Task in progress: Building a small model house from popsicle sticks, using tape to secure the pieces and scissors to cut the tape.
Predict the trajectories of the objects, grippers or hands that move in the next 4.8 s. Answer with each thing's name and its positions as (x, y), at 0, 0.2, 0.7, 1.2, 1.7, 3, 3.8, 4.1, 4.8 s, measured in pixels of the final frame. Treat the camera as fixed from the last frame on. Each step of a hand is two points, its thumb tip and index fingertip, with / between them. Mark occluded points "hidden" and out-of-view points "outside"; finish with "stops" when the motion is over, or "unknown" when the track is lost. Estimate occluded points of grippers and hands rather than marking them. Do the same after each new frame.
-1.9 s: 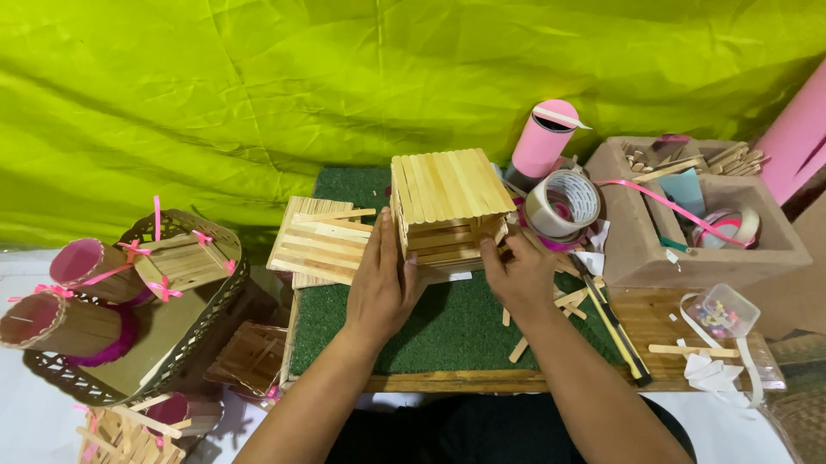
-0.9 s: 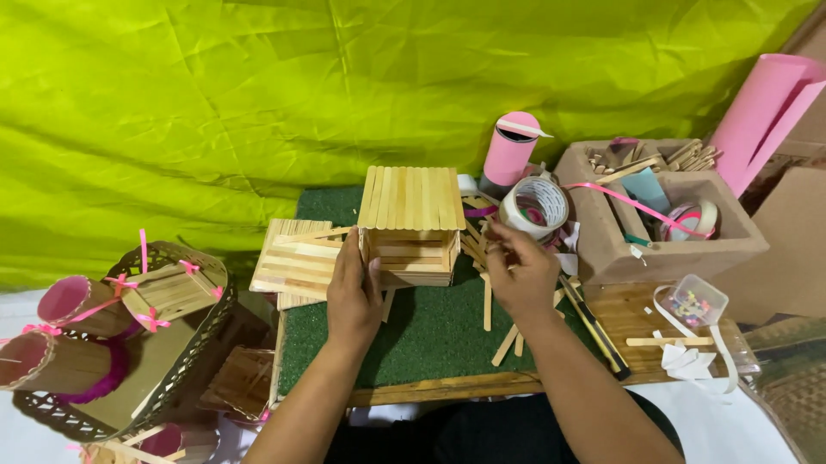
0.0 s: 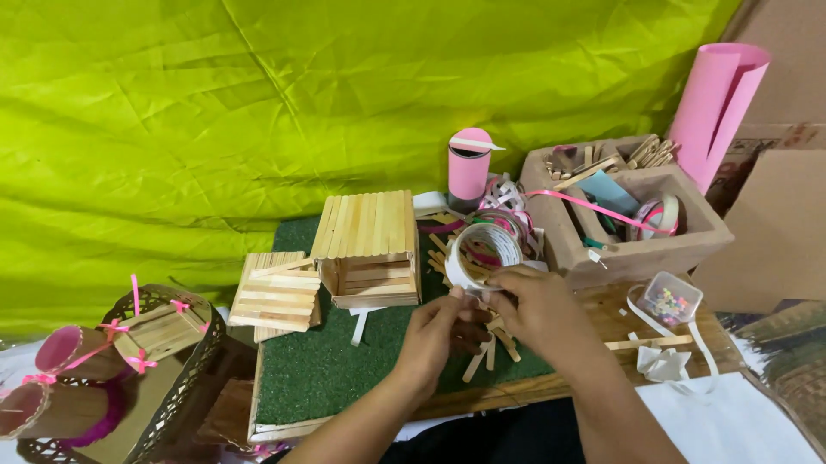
wide white tape roll: (484, 255) (491, 244) (496, 249) (499, 255) (503, 252) (505, 239) (507, 250) (508, 254) (504, 257)
left hand: (455, 291)/(479, 307) (452, 252)/(494, 279) (465, 278)/(486, 284) (464, 276)/(477, 282) (470, 281)/(480, 289) (463, 273)/(473, 280) (480, 276)/(481, 288) stops
right hand: (492, 297)/(490, 284) (499, 291)/(495, 273) (489, 300)/(496, 280) (486, 300)/(493, 274) (500, 297)/(504, 274) (498, 283)/(496, 260) (504, 278)/(504, 270) (502, 274)/(504, 282) (513, 265)/(514, 289)

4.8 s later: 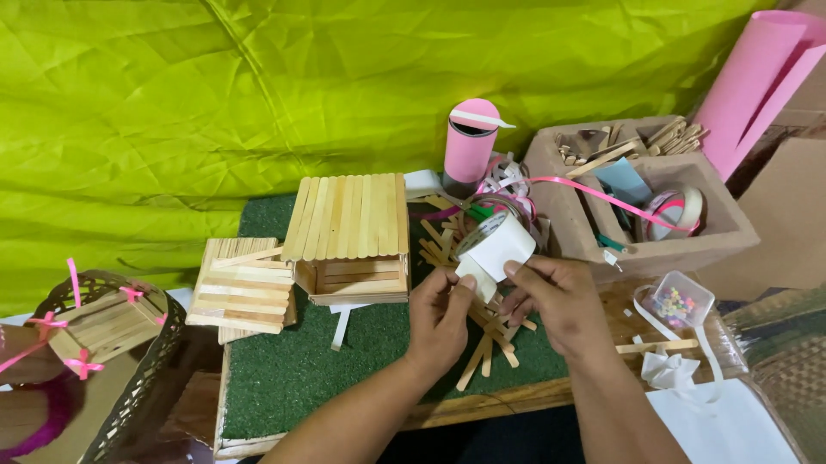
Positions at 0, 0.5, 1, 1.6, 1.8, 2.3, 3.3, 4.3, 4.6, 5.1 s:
wide white tape roll: (497, 246) (479, 238) (505, 289) (506, 280) (508, 283) (508, 284) (508, 281) (524, 275) stops
green-handled scissors: (475, 210) (475, 210) (475, 210) (475, 210) (483, 216) (473, 223) (533, 220) (525, 336) stops
left hand: (471, 279)/(473, 298) (460, 281)/(465, 286) (474, 294)/(465, 311) (465, 293)/(468, 310) (462, 294)/(469, 309) (463, 295)/(471, 313) (464, 293)/(468, 312) (477, 287)/(479, 305) stops
right hand: (509, 265)/(509, 291) (602, 295)/(592, 271) (514, 224)/(503, 220) (502, 224)/(497, 207) (506, 227)/(502, 213) (497, 248)/(488, 228) (540, 240)/(517, 244) (548, 351)/(499, 357) (544, 359)/(504, 359) (551, 343)/(503, 360)

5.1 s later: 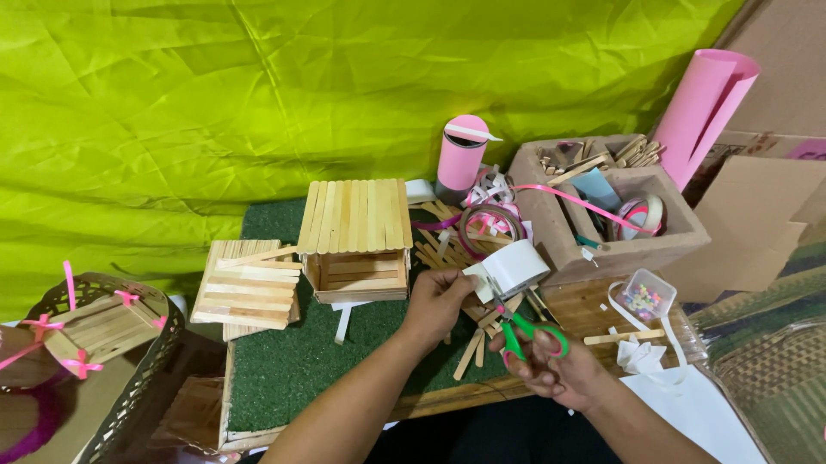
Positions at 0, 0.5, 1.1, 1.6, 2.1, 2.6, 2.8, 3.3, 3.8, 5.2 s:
right hand: (540, 327)/(496, 347) (546, 327)/(490, 352) (549, 329)/(489, 343) (542, 328)/(487, 339) (539, 321)/(483, 330) (547, 319)/(484, 342) (555, 329)/(485, 355) (537, 320)/(479, 339) (534, 318)/(473, 336) (517, 335)/(495, 337)

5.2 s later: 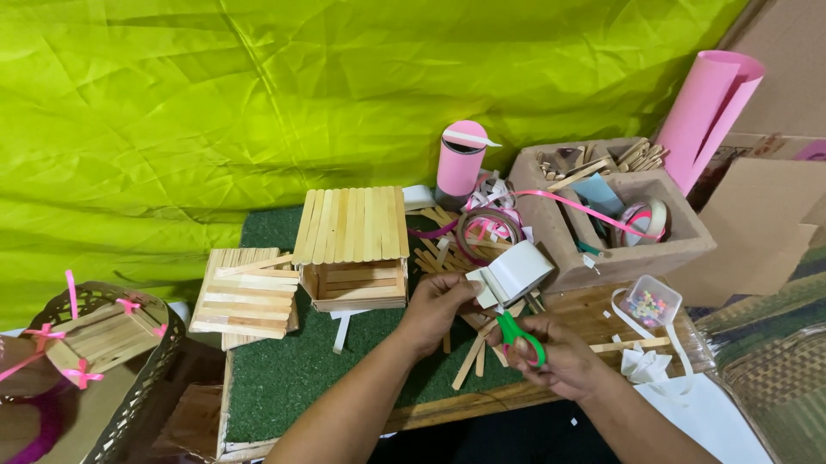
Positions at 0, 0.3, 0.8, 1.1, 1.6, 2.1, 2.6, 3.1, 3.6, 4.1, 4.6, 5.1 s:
wide white tape roll: (521, 271) (522, 270) (521, 271) (524, 271) (521, 270) (522, 271) (521, 269) (478, 265) stops
green-handled scissors: (510, 326) (512, 321) (505, 319) (508, 319) (506, 311) (507, 311) (503, 309) (506, 304) (530, 324) (494, 207) (472, 217) (472, 215)
small cut piece of white tape: hidden hidden hidden hidden hidden hidden hidden (474, 283) (467, 276) (505, 317) (500, 313) (491, 300)
left hand: (475, 285)/(473, 302) (476, 287)/(478, 302) (473, 285)/(479, 292) (474, 287)/(477, 298) (475, 286)/(474, 302) (473, 285)/(477, 300) (472, 284)/(478, 298) (466, 281)/(467, 292) (459, 278)/(468, 279) (496, 314)/(490, 317) (490, 312)/(486, 312) (482, 300)/(479, 301)
right hand: (518, 341)/(496, 342) (533, 320)/(485, 339) (526, 317)/(471, 338) (534, 317)/(471, 338) (519, 316)/(481, 322) (517, 315)/(480, 325) (511, 316)/(482, 317) (529, 304)/(473, 325) (530, 365)/(524, 327) (524, 221)/(526, 210) (496, 220)/(491, 216) (484, 212)/(482, 202)

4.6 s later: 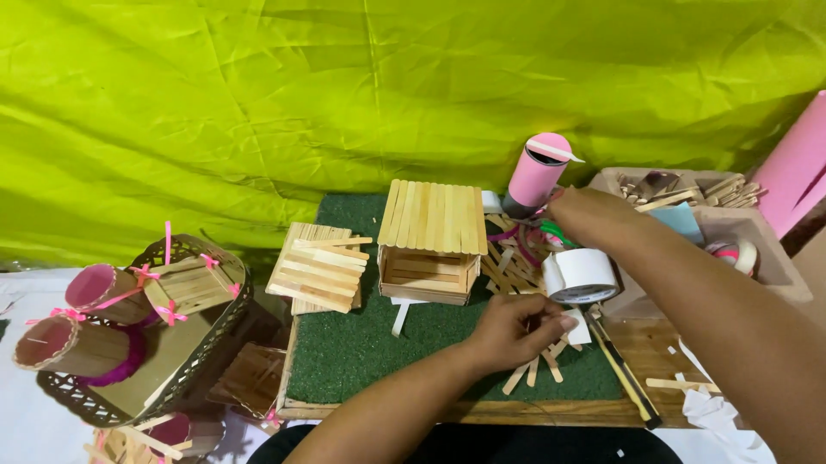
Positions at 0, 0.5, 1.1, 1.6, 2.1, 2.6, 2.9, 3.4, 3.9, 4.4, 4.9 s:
small cut piece of white tape: (576, 327) (568, 313) (550, 309) (551, 316) (600, 311) (597, 310) (596, 305) (535, 317) (467, 312) (451, 304) (444, 296)
left hand: (566, 325)/(561, 324) (559, 311)/(553, 312) (543, 305)/(530, 318) (545, 314)/(548, 290) (570, 349)/(580, 328) (581, 371)/(573, 369) (455, 333)/(441, 352) (445, 312)/(444, 291) (445, 305)/(449, 322) (445, 300)/(449, 310) (434, 295)/(439, 312)
right hand: (573, 236)/(568, 232) (575, 225)/(572, 216) (574, 321)/(576, 316) (567, 332)/(570, 332) (613, 320)/(624, 322) (595, 322)/(617, 321) (594, 320)/(615, 317) (538, 336)/(554, 324) (486, 321)/(481, 320) (477, 314)/(461, 308) (515, 322)/(547, 273)

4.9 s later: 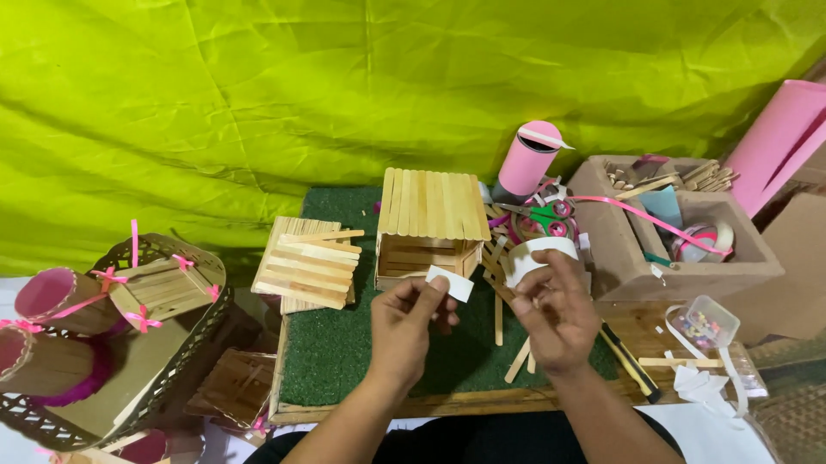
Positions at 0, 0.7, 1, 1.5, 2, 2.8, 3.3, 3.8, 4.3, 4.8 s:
small cut piece of white tape: (449, 284) (461, 252) (467, 244) (465, 244) (471, 243) (458, 256) (470, 286) (489, 297) (488, 301) (481, 295)
left hand: (439, 283)/(445, 301) (452, 248)/(449, 248) (458, 240)/(456, 237) (462, 243)/(460, 239) (466, 240)/(466, 236) (452, 256)/(450, 261) (460, 289)/(460, 292) (440, 301)/(446, 270) (476, 303)/(478, 296) (472, 321)/(475, 295)
right hand: (519, 306)/(552, 255) (502, 249)/(506, 239) (493, 242)/(501, 229) (479, 235)/(499, 222) (482, 239)/(492, 223) (477, 248)/(494, 225) (495, 292)/(488, 276) (510, 302)/(506, 302) (504, 306)/(499, 307) (494, 296)/(488, 295)

